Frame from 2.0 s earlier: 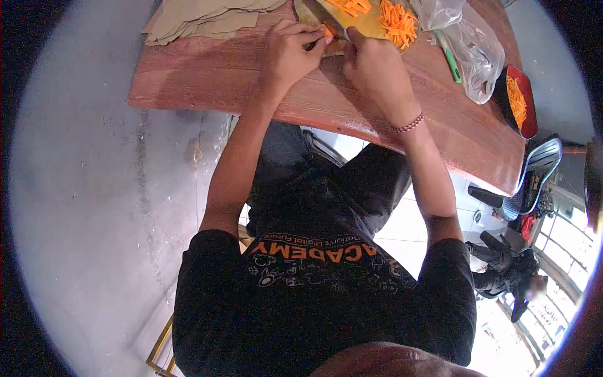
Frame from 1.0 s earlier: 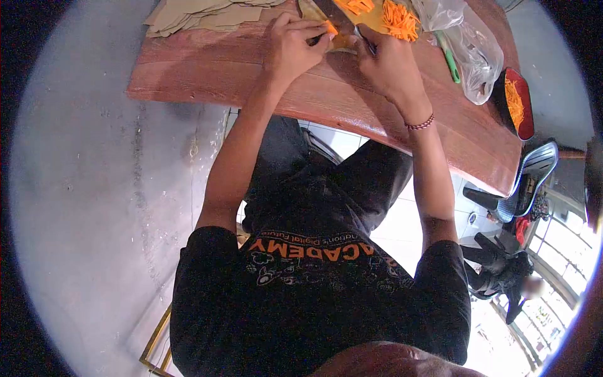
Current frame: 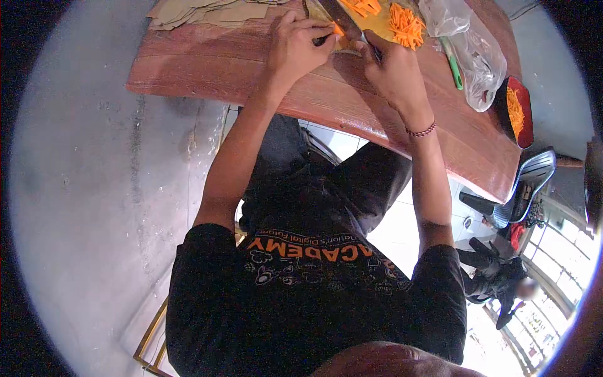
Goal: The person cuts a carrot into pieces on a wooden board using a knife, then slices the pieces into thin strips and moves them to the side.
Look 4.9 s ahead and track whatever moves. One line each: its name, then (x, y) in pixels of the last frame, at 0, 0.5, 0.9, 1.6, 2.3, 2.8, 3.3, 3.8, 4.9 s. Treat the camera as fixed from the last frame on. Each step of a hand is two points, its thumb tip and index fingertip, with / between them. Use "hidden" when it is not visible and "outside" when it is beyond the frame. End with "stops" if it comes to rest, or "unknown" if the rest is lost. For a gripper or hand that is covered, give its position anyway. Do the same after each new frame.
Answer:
right hand: (362, 46)/(365, 39) (353, 49)/(360, 43) (362, 38)/(367, 35) (357, 50)/(363, 43) (358, 37)/(362, 30) (354, 42)/(364, 41) (369, 46)/(375, 44) (362, 48)/(369, 50) (347, 41)/(355, 45)

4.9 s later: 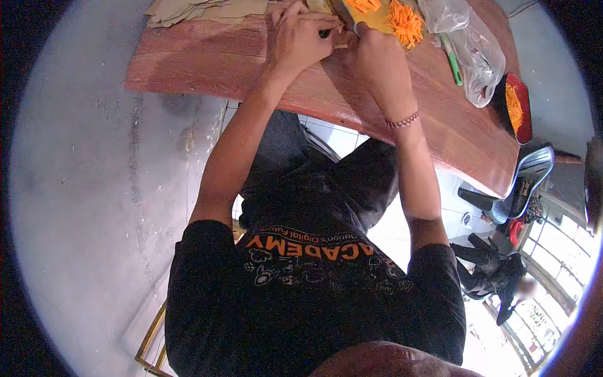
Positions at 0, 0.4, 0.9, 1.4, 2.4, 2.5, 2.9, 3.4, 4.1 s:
large kitchen knife: (349, 23) (356, 10) (376, 15) (357, 25) (371, 14) (371, 16) (367, 18) (362, 29) (356, 29)
carrot chunk: hidden hidden hidden (300, 42) (332, 36) (334, 37) (332, 27) stops
left hand: (338, 30)/(335, 23) (338, 30)/(334, 23) (343, 33)/(340, 24) (315, 46)/(308, 21) (337, 26)/(337, 18) (338, 32)/(337, 21) (335, 38)/(339, 23) (330, 25)/(327, 7) (333, 34)/(328, 19)
right hand: (347, 37)/(356, 40) (360, 20)/(368, 25) (383, 31)/(385, 33) (366, 41)/(366, 39) (379, 29)/(378, 28) (377, 31)/(377, 33) (375, 33)/(368, 38) (372, 44)/(371, 44) (364, 47)/(367, 47)

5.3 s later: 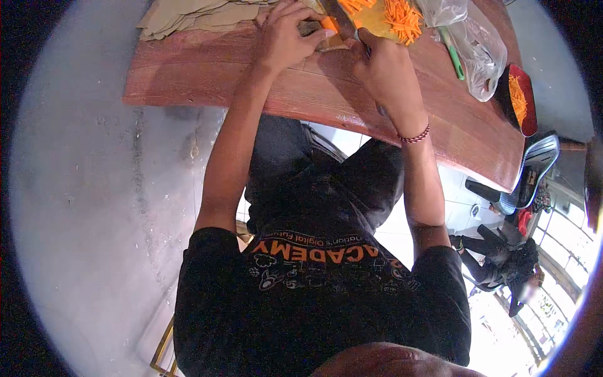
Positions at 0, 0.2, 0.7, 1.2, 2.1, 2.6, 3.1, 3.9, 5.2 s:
large kitchen knife: (348, 29) (345, 27) (347, 25) (341, 25) (342, 26) (342, 25) (336, 21) (342, 25) (334, 22)
right hand: (350, 48)/(360, 44) (345, 44)/(352, 41) (352, 36)/(359, 38) (344, 46)/(350, 44) (348, 41)/(356, 40) (344, 43)/(354, 42) (327, 39)/(349, 43) (349, 36)/(355, 38) (325, 39)/(345, 42)

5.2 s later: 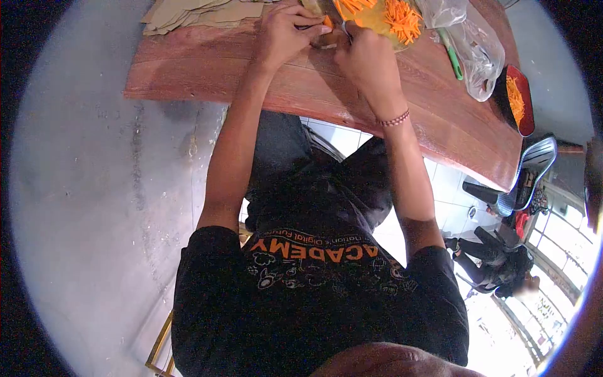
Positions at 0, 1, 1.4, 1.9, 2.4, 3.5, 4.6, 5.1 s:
large kitchen knife: (337, 21) (340, 23) (339, 23) (334, 19) (339, 21) (338, 18) (346, 12) (344, 17)
carrot chunk: (327, 22) (327, 23) (327, 22) (325, 20) (330, 22) (327, 21) (337, 6) hidden
left hand: (326, 30)/(317, 24) (326, 30)/(319, 19) (324, 28)/(317, 22) (323, 29)/(319, 22) (327, 31)/(322, 19) (324, 28)/(319, 16) (334, 40)/(343, 16) (327, 2)/outside
right hand: (328, 36)/(347, 41) (345, 37)/(353, 40) (343, 40)/(353, 42) (326, 34)/(343, 36) (339, 36)/(351, 38) (342, 28)/(346, 31) (360, 43)/(363, 22) (357, 46)/(361, 32)

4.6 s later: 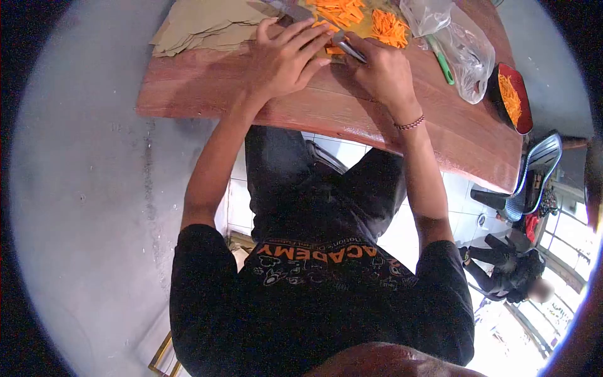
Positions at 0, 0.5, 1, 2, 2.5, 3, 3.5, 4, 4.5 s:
large kitchen knife: (330, 31) (329, 36) (364, 40) (382, 25) (386, 27) (389, 27) (386, 71) (377, 76) (376, 76)
pile of flat carrot slices: (340, 10) (340, 10) (340, 10) (356, 6) outside (319, 6) stops
left hand: (322, 58)/(328, 34) (316, 22)/(316, 10) (312, 22)/(312, 7) (360, 11)/outside outside (341, 44)/(345, 25) (345, 47)/(340, 35) (344, 46)/(340, 39) (342, 46)/(340, 40)
right hand: (345, 59)/(346, 39) (343, 62)/(346, 48) (375, 59)/(380, 42) (384, 45)/(392, 34) (388, 45)/(398, 32) (392, 45)/(399, 34) (398, 91)/(396, 87) (390, 96)/(390, 85) (388, 95)/(388, 82)

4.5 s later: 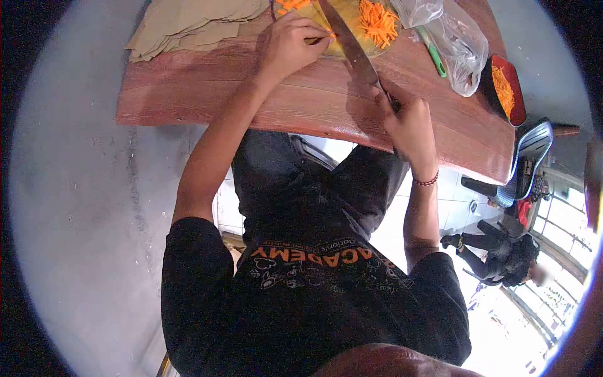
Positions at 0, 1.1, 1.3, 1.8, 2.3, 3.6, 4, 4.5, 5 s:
large kitchen knife: (366, 72) (357, 52) (356, 59) (354, 61) (354, 61) (346, 54) (346, 56) (342, 42) (362, 50)
right hand: (380, 92)/(378, 77) (367, 69)/(369, 63) (367, 78)/(369, 66) (362, 83)/(366, 71) (361, 83)/(365, 70) (353, 68)/(358, 62) (351, 74)/(355, 68) (345, 62)/(353, 59) (368, 68)/(370, 58)

